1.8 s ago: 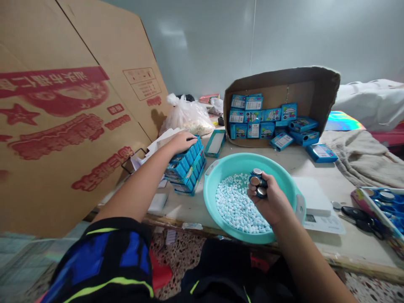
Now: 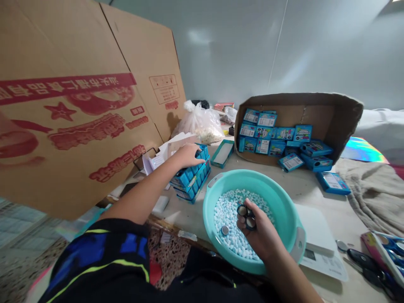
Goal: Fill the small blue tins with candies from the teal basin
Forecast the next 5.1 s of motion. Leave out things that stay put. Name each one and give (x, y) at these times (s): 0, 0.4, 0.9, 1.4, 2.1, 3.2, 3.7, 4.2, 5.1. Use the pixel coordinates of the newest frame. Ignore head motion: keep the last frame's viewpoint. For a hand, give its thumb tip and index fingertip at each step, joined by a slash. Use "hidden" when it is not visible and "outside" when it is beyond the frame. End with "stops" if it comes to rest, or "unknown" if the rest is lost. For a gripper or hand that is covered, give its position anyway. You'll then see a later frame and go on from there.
bunch of small blue round tins: (246, 216) (246, 215) (246, 216) (241, 220) (245, 219) (257, 216) (254, 213) stops
small round tin with silver lid: (225, 230) (225, 230) (225, 230) (225, 230) (225, 230) hidden (224, 209) (187, 163) hidden
left hand: (204, 161)/(202, 153) (201, 160)/(203, 154) (205, 162)/(206, 155) (236, 215)/(235, 214) (199, 161)/(199, 161) (229, 240)/(233, 234) (222, 213)/(230, 210) (191, 164)/(193, 160) (195, 167)/(196, 162)
right hand: (245, 200)/(245, 206) (244, 200)/(245, 208) (242, 200)/(244, 207) (234, 211)/(237, 216) (236, 206)/(239, 212) (257, 199)/(259, 207) (253, 198)/(257, 205) (252, 199)/(255, 205) (249, 197)/(253, 206)

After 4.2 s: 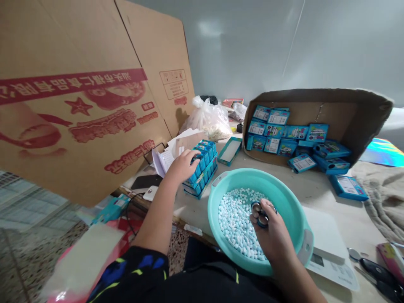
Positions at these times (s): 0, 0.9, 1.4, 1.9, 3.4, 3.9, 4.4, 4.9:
bunch of small blue round tins: (260, 215) (259, 212) (258, 211) (258, 213) (255, 212) (249, 213) (242, 214) (240, 214)
left hand: (198, 160)/(201, 155) (202, 163)/(204, 157) (201, 164)/(198, 158) (200, 162)/(200, 158) (199, 167)/(197, 165) (199, 166)/(195, 163) (244, 217)/(247, 213) (192, 167)/(193, 169)
right hand: (260, 198)/(262, 205) (256, 196)/(260, 205) (255, 197)/(258, 204) (255, 197)/(258, 205) (244, 201)/(248, 208) (236, 206)/(237, 207) (235, 215)/(226, 209) (231, 213)/(231, 200)

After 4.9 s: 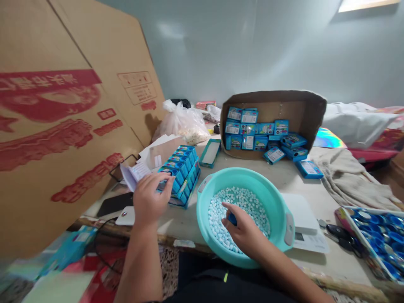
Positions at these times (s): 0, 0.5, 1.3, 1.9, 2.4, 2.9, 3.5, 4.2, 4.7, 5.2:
bunch of small blue round tins: (232, 219) (234, 222) (230, 226) (232, 220) (258, 222) (260, 218) (263, 220) (263, 223) (259, 225) hidden
empty teal cardboard tray: (210, 152) (210, 152) (210, 152) (210, 152) (213, 150) (204, 138) (180, 111) (170, 158) (172, 159) (176, 155)
empty teal cardboard tray: hidden hidden hidden hidden hidden (214, 142) (221, 158) stops
left hand: (175, 181)/(176, 182) (181, 184)/(168, 184) (180, 181)/(172, 183) (180, 180)/(171, 183) (228, 150)/(224, 146) (218, 147)/(214, 150) (190, 138)/(188, 140) (177, 169)/(174, 166) (180, 168)/(177, 166) (237, 212)/(237, 200)
right hand: (223, 220)/(221, 206) (224, 221)/(221, 209) (221, 226)/(216, 215) (223, 219)/(216, 213) (255, 214)/(247, 211) (255, 213)/(247, 212) (256, 215)/(249, 213) (254, 217)/(248, 217) (247, 218)/(258, 233) unknown

